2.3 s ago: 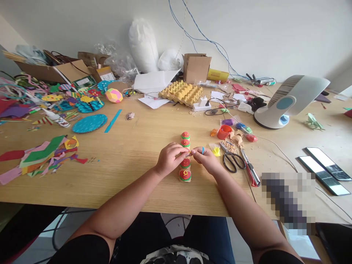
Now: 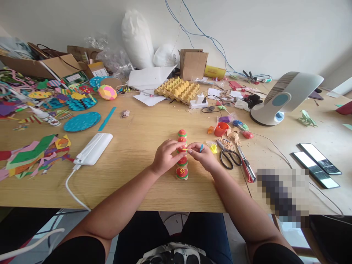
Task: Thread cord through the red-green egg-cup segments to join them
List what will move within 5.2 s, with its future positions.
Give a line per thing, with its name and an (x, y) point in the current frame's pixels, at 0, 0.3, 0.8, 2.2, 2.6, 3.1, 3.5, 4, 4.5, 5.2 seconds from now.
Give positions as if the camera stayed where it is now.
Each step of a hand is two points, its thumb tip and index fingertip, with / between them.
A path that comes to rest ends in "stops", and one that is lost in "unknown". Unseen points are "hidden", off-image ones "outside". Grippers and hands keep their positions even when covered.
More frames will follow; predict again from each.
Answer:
blue-handled craft tool: (202, 147) (202, 148) (202, 148) (203, 147) (202, 148) (200, 148) (200, 148) (200, 148) (207, 142) (209, 141)
left hand: (185, 152)/(186, 144) (185, 151)/(185, 148) (185, 150)/(185, 149) (186, 153)/(187, 147) (185, 151)/(186, 148) (186, 152)/(188, 149) (185, 151)/(187, 149) stops
right hand: (187, 150)/(188, 151) (186, 150)/(187, 151) (187, 150)/(188, 152) (191, 144)/(189, 153) (190, 147)/(189, 153) (187, 149)/(188, 153) (186, 150)/(187, 152) (186, 151)/(187, 153) (193, 145)/(194, 146) (200, 136)/(197, 142)

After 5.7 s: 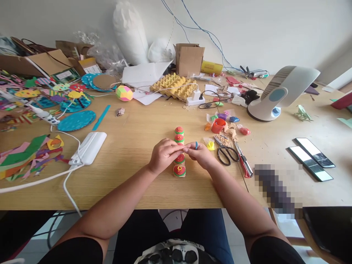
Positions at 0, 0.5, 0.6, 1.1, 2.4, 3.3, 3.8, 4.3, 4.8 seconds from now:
right hand: (183, 149)/(182, 151) (183, 147)/(183, 150) (183, 148)/(182, 150) (190, 140)/(191, 149) (184, 145)/(185, 153) (183, 148)/(183, 149) stops

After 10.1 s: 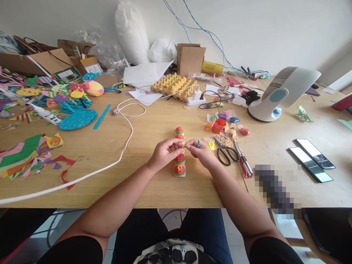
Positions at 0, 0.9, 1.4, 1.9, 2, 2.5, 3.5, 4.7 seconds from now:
blue-handled craft tool: (199, 144) (196, 146) (197, 146) (196, 145) (194, 146) (191, 148) stops
short yellow cord: (183, 144) (182, 145) (182, 146) (182, 149) (182, 151) (180, 155) stops
left hand: (183, 149)/(184, 142) (182, 146)/(181, 144) (182, 147)/(182, 145) (182, 149)/(182, 150) (181, 151)/(181, 153) (179, 153)/(177, 156) stops
right hand: (185, 145)/(187, 147) (182, 146)/(185, 148) (184, 145)/(185, 146) (183, 146)/(185, 149) (182, 148)/(184, 151) (180, 152)/(182, 153) (179, 152)/(181, 153) (181, 147)/(181, 154)

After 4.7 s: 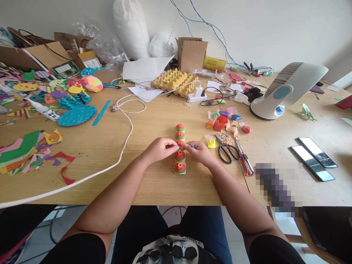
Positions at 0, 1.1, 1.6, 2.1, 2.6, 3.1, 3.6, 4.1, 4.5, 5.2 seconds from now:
right hand: (182, 144)/(182, 152) (184, 144)/(184, 151) (184, 151)/(182, 150) (183, 153)/(180, 153) (183, 153)/(181, 152) (185, 151)/(182, 151) (184, 152)/(181, 152) (184, 152)/(180, 152) (186, 150)/(181, 150) (187, 146)/(181, 147)

